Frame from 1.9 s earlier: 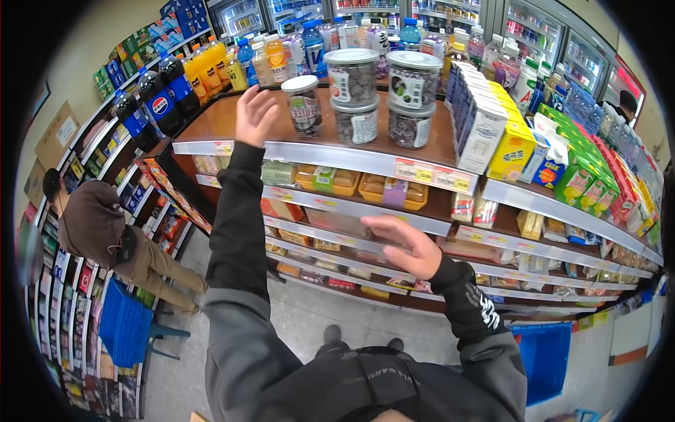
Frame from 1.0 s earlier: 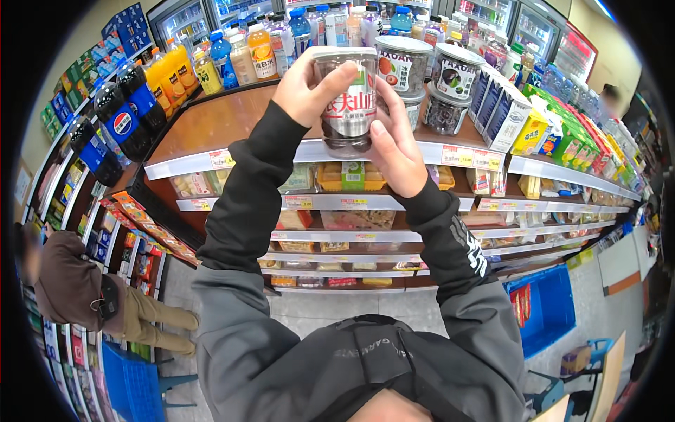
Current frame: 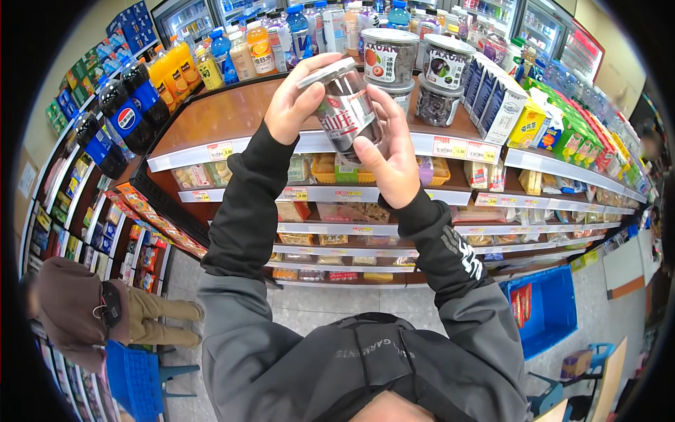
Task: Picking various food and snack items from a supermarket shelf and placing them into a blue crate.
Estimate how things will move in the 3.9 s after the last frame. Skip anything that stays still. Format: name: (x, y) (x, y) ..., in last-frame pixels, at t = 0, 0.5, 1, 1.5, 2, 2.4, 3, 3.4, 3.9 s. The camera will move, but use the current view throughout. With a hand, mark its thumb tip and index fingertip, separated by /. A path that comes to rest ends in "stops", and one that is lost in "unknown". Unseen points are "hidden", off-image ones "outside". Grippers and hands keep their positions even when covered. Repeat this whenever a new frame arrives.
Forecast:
small white-lidded jar with red lettering: (344, 109) (354, 133) (411, 231) (508, 290) (548, 332) (563, 337) (584, 301) (580, 300) (578, 311)
left hand: (317, 82)/(334, 55) (322, 122)/(352, 77) (399, 258)/(427, 198) (495, 310)/(532, 271) (551, 345)/(581, 324) (569, 341)/(593, 332) (590, 291)/(608, 289) (585, 288)/(600, 288) (582, 321)/(591, 297)
right hand: (356, 142)/(370, 90) (355, 176)/(389, 116) (405, 249)/(429, 206) unknown

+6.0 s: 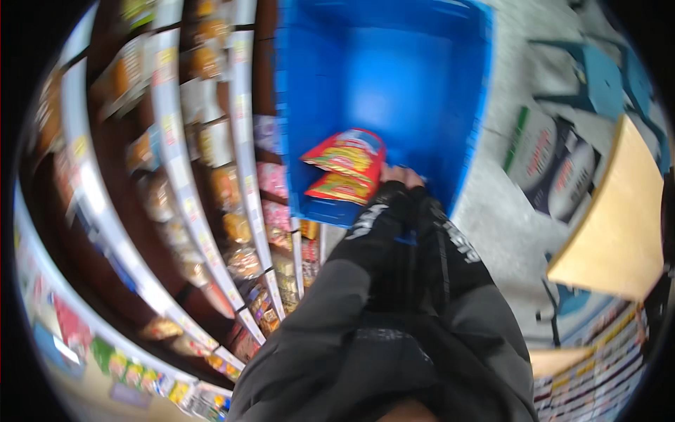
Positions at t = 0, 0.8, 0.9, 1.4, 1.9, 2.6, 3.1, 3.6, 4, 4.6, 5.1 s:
clear dried fruit tub with red fruit label: outside outside outside outside outside outside outside outside (260, 411) (277, 402) (305, 407)
clear dried fruit tub with silver lid: (210, 415) (210, 415) (210, 415) (210, 415) (210, 415) (210, 415) (214, 417) outside hidden hidden hidden
left hand: (377, 183)/(374, 186) (395, 177)/(392, 173) (398, 189)/(395, 184) (357, 251)/(353, 242) (282, 321)/(275, 318) (208, 415)/(203, 419) (202, 411)/(194, 409) outside (266, 407)/(242, 411) (293, 398)/(257, 397) (314, 393)/(283, 404)
right hand: (371, 181)/(371, 180) (385, 158)/(384, 153) (397, 156)/(396, 151) (388, 211)/(380, 204) (320, 263)/(318, 257) (244, 388)/(239, 392) (225, 416)/(216, 421) (247, 420)/outside (269, 394)/(247, 395) (285, 393)/(263, 387) (307, 391)/(285, 403)

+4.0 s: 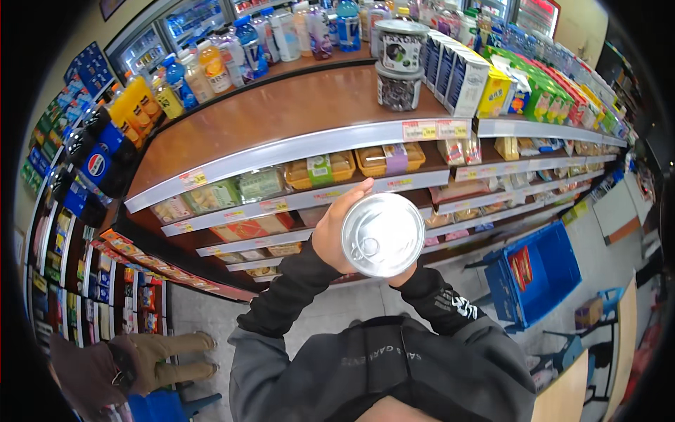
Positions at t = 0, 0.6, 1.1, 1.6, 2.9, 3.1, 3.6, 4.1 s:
clear dried fruit tub with red fruit label: (382, 234) (463, 272) (531, 299) (567, 272) (588, 232) (594, 237) (594, 241) (567, 280)
clear dried fruit tub with silver lid: hidden hidden hidden (563, 303) (584, 269) (587, 273) (587, 279) (553, 297)
left hand: (378, 250)/(359, 186) (448, 299)/(441, 236) (518, 305)/(536, 271) (551, 292)/(567, 257) (579, 253)/(591, 225) (583, 256)/(597, 226) (580, 263)/(595, 239) (555, 293)/(565, 280)
right hand: (357, 255)/(373, 208) (440, 285)/(458, 249) (514, 299)/(542, 271) (556, 313)/(590, 299) (587, 273)/(603, 254) (590, 276)/(606, 257) (590, 285)/(604, 268) (552, 298)/(559, 284)

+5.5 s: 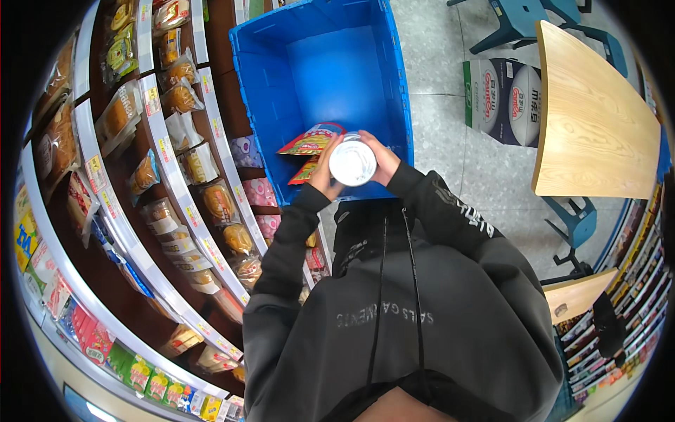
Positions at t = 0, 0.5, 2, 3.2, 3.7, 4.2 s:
clear dried fruit tub with red fruit label: (352, 162) (336, 130) (367, 151) (370, 153) (379, 150) (379, 150)
left hand: (345, 174)/(337, 137) (330, 103)/(342, 114) (358, 130)/(355, 133) (368, 139)/(368, 147) (345, 158)/(350, 151) (365, 254)/(366, 250)
right hand: (361, 133)/(355, 131) (351, 107)/(344, 108) (382, 133)/(374, 134) (391, 147)/(393, 157) (369, 114)/(377, 105) (382, 227)/(381, 223)

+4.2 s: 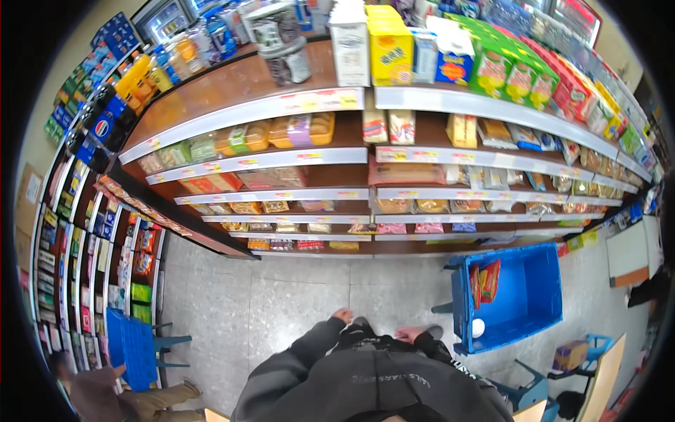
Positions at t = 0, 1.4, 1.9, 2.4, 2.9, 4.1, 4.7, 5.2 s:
clear dried fruit tub with dark plum label: (273, 27) (309, 36) (321, 46) (327, 115) (327, 128) (263, 105) (333, 147) (473, 210)
clear dried fruit tub with silver lid: (288, 64) (317, 76) (323, 85) hidden hidden (341, 107) (416, 144) (506, 222)
left hand: (355, 308)/(357, 308) (271, 30)/(287, 25) (242, 58)/(250, 39) (263, 94)/(235, 75) (247, 111)/(237, 88) (197, 147)/(214, 78) (262, 191)/(298, 101) (512, 266)/(533, 221)
right hand: (403, 330)/(401, 328) (319, 26)/(309, 30) (307, 41)/(294, 26) (285, 92)/(265, 65) (250, 132)/(276, 90) (266, 134)/(306, 80) (451, 133)/(403, 92) (568, 253)/(531, 217)

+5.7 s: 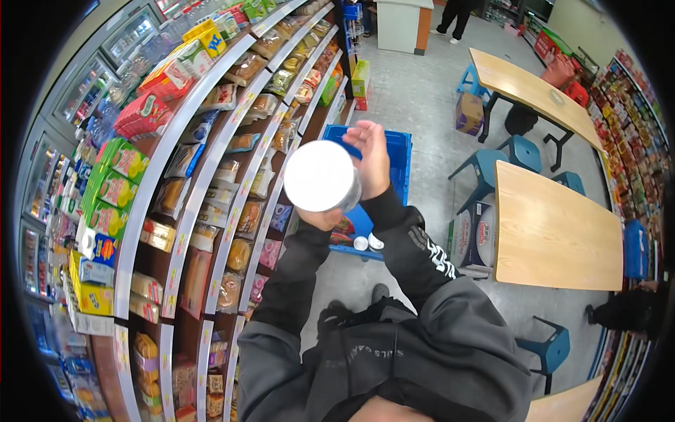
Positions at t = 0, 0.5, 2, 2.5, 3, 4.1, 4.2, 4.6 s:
clear dried fruit tub with dark plum label: (322, 177) (337, 143) (366, 223) (362, 249) (360, 248) (366, 225) stops
left hand: (340, 209)/(308, 157) (348, 168)/(334, 138) (365, 205)/(367, 218) (363, 237)/(359, 237) (359, 238)/(354, 244) (373, 241)/(374, 240) (362, 261)/(363, 259) (329, 368)/(330, 366)
right hand: (377, 125)/(352, 126) (373, 157)/(361, 151) (375, 218)/(371, 216) (369, 236)/(369, 236) (363, 235)/(362, 241) (390, 238)/(386, 235) (391, 246)/(386, 243) (366, 286)/(360, 285)

